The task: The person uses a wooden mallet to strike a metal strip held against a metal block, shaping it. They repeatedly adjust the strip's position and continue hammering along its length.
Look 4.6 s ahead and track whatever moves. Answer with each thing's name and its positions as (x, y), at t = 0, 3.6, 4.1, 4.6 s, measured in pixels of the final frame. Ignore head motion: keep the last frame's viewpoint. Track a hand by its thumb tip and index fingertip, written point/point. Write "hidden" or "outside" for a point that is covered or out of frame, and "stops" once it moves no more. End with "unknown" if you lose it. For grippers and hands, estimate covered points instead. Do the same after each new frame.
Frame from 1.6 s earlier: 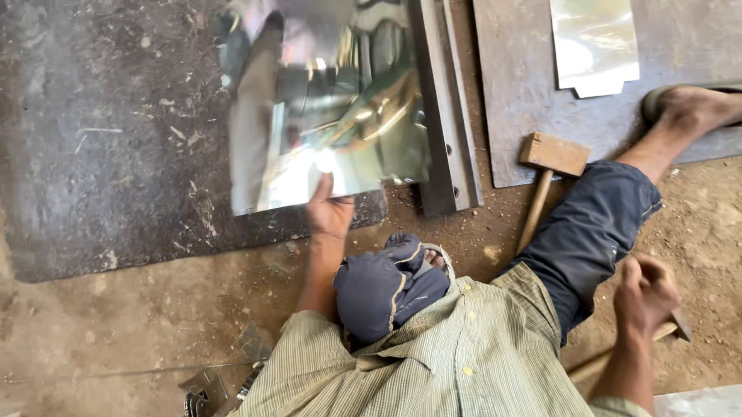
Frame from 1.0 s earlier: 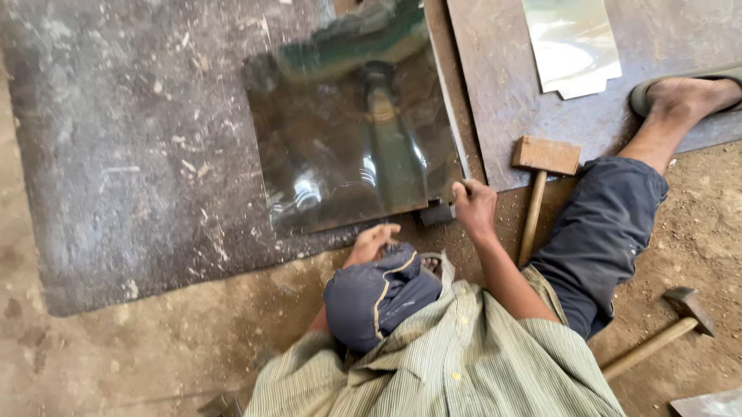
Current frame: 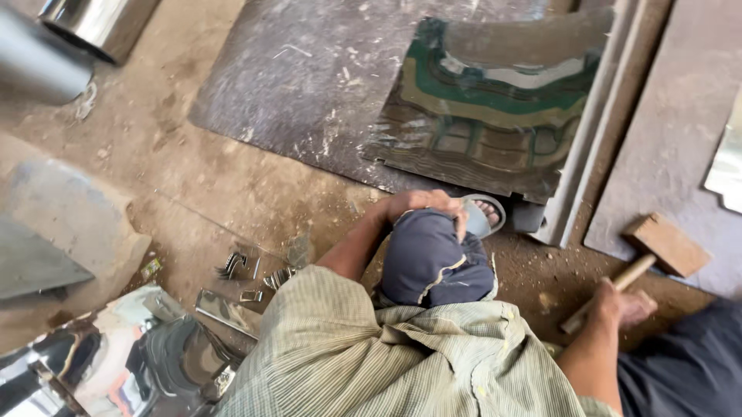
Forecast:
large shiny metal sheet: (493, 107) hidden hidden (472, 126)
wooden mallet: (652, 257) (651, 286) (662, 272) (590, 266)
right hand: (603, 265)/(630, 285) (599, 313)/(568, 327) (623, 307)/(591, 321) (579, 310)/(567, 331)

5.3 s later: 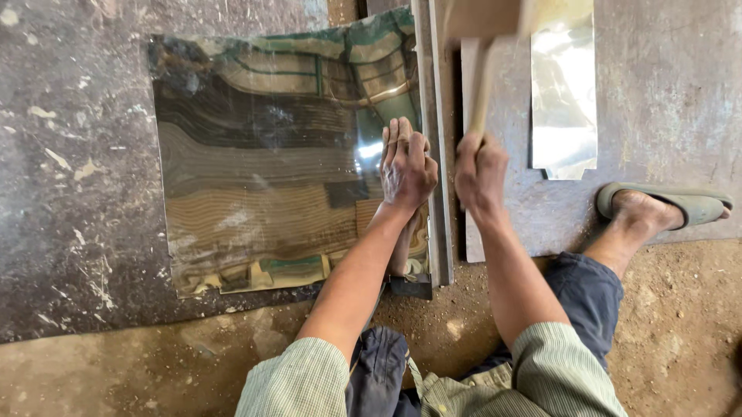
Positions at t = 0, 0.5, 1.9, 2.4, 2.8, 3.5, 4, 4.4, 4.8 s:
large shiny metal sheet: (292, 160) (292, 155) (291, 150) (292, 152) (291, 151) (298, 163) (297, 177) (293, 176) (309, 154)
wooden mallet: (483, 46) (486, 44) (607, 42) (490, 58) (472, 42) (477, 143) (472, 186) (522, 241) (489, 229)
left hand: (419, 152)/(420, 145) (422, 153)/(422, 140) (418, 151)/(416, 129) (419, 147)/(416, 131) (418, 149)/(415, 128) (395, 139)/(395, 122) (390, 147)/(386, 129) (393, 149)/(387, 132) (397, 135)/(386, 113)
right hand: (473, 137)/(465, 159) (462, 96)/(464, 126) (504, 106)/(481, 128) (475, 108)/(463, 130) (470, 105)/(460, 136) (468, 177)/(464, 204) (471, 246)/(471, 269) (476, 300)/(474, 310) (475, 301)/(473, 316)

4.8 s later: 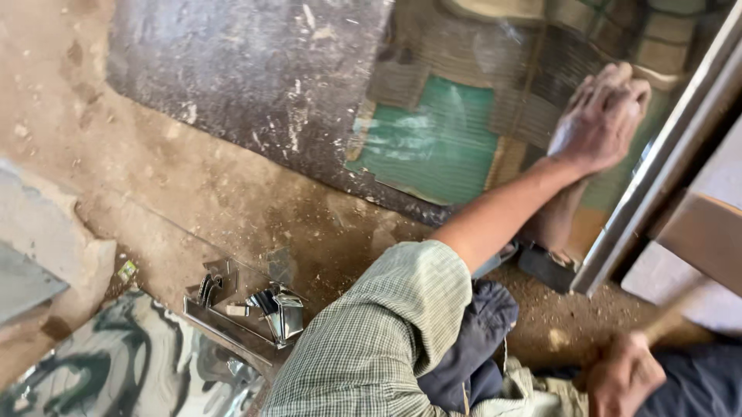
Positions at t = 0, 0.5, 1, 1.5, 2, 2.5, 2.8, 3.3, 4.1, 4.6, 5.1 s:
large shiny metal sheet: (522, 93) (515, 95) (497, 89) (503, 89) (512, 82) (523, 105) (521, 113) (521, 113) (521, 113) (521, 113) (519, 104)
wooden mallet: (696, 272) outside outside outside outside (639, 248) (641, 239) (661, 267) (697, 317) (734, 310) (631, 258)
left hand: (645, 109)/(649, 76) (641, 118)/(651, 91) (635, 114)/(656, 82) (631, 117)/(652, 82) (632, 116)/(648, 79) (623, 107)/(640, 78) (551, 178)/(563, 164) (451, 265)/(479, 272) (488, 294)/(511, 295) (522, 274)/(538, 278) (610, 230)/(672, 181)
right hand: (618, 335)/(603, 347) (665, 350)/(635, 370) (693, 289)/(651, 294) (713, 193)/(673, 229) outside (589, 298)/(564, 322) (600, 288)/(570, 306) (556, 255)/(539, 267) (658, 283)/(649, 280) (625, 284)/(620, 290) (596, 288)/(575, 306)

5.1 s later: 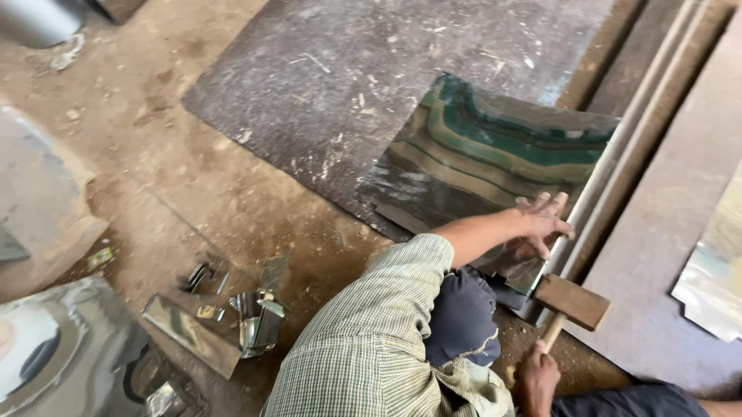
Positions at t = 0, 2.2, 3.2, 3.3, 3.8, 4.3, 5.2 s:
large shiny metal sheet: (493, 180) (466, 211) (461, 205) (468, 199) (485, 187) (479, 182) (481, 182)
wooden mallet: (565, 313) (631, 315) (741, 314) (622, 250) (588, 286) (584, 276) (659, 246)
left hand: (549, 266)/(583, 236) (546, 278)/(594, 223) (545, 278)/(583, 216) (540, 278)/(580, 218) (557, 264)/(574, 219) (576, 248)/(584, 189) (573, 255)/(589, 195)
right hand: (541, 336)/(524, 357) (604, 361)/(571, 371) (647, 321)/(610, 327) (623, 306)/(597, 315) (569, 326)/(549, 349) (559, 298)/(534, 318) (619, 284)/(603, 292)

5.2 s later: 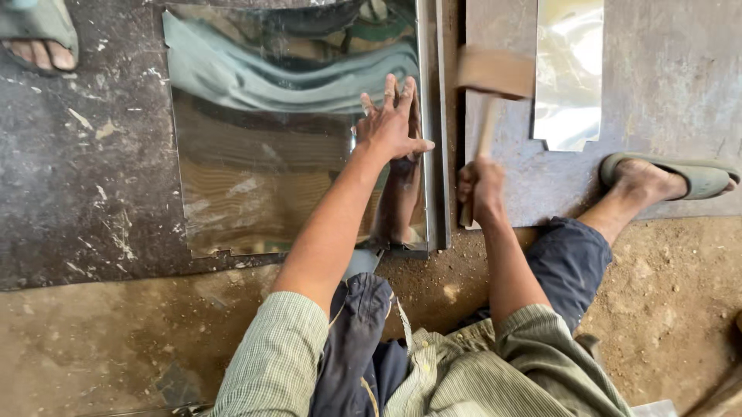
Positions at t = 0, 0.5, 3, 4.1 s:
large shiny metal sheet: (299, 130) (295, 129) (298, 147) (603, 87)
wooden mallet: (492, 98) (477, 115) (485, 181) (496, 198)
left hand: (429, 153)/(410, 77) (430, 154)/(410, 76) (356, 223)/(351, 200) unknown
right hand: (477, 155)/(468, 171) (467, 173)/(462, 192) (471, 217)/(481, 217) (715, 211)/(677, 169)

